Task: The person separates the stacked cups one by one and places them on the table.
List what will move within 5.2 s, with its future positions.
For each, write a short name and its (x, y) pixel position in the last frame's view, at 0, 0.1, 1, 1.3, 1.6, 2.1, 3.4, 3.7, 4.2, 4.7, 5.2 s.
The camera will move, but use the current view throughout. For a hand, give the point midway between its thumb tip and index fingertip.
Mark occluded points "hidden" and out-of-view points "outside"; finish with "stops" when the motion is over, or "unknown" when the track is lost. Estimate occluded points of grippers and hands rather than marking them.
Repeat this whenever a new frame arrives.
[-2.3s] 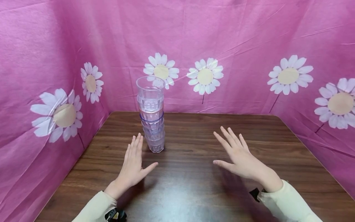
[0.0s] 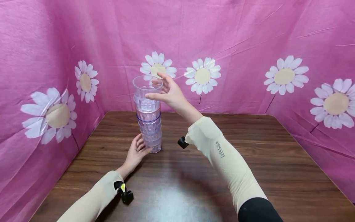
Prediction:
clear plastic cup: (148, 93) (148, 92) (150, 85) (153, 80) (161, 77) (179, 83) (212, 107) (220, 113) (228, 121) (235, 126) (236, 130)
right hand: (155, 82) (155, 82) (158, 75) (161, 71) (171, 69) (188, 74) (221, 103) (228, 108) (237, 116) (243, 123) (244, 127)

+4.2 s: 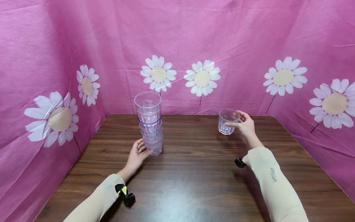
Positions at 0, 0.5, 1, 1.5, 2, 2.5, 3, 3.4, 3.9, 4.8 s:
clear plastic cup: (228, 121) (235, 127) (236, 130) stops
right hand: (236, 117) (243, 124) (244, 127) (243, 128) (245, 128) (247, 123) (239, 117) (229, 114) (212, 110) (182, 106)

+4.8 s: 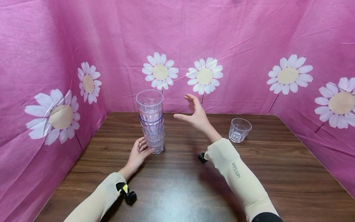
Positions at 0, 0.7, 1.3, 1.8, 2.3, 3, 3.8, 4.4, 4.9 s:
clear plastic cup: (150, 105) (150, 105) (150, 106) (150, 105) (149, 105) (149, 105) (150, 103) (153, 95) (158, 91)
right hand: (184, 104) (165, 99) (158, 96) (158, 96) (157, 96) (156, 97) (157, 94) (163, 88) (169, 84)

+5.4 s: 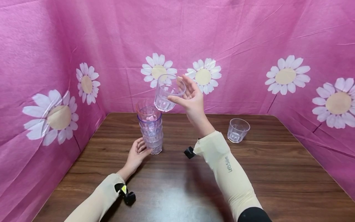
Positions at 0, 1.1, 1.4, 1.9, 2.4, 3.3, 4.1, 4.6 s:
clear plastic cup: (169, 93) (193, 111) (199, 117) (207, 125) (210, 128) stops
right hand: (180, 86) (204, 104) (209, 111) (216, 119) (218, 123) (220, 126) (216, 118) (205, 114)

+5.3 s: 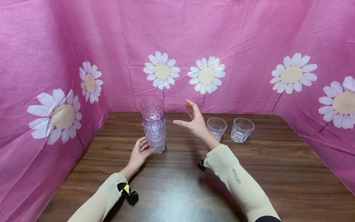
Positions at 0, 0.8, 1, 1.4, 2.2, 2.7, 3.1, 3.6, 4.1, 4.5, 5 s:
pink translucent cup: (153, 112) (153, 112) (153, 112) (152, 111) (154, 107) (156, 102) (164, 98) (179, 100) (186, 105) (189, 113) (192, 121)
right hand: (184, 110) (161, 104) (158, 105) (157, 106) (159, 101) (165, 95) (174, 92) (188, 93) (195, 98) (197, 107) (198, 116)

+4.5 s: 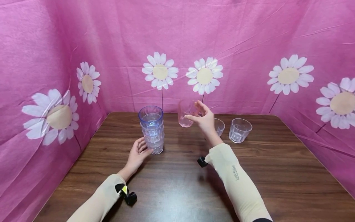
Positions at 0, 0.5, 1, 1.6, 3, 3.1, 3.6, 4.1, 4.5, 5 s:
pink translucent cup: (187, 113) (190, 121) (188, 128) stops
right hand: (195, 108) (196, 117) (194, 123) (193, 126) (191, 118) (190, 117) (172, 114) (160, 113) (157, 114) (156, 114)

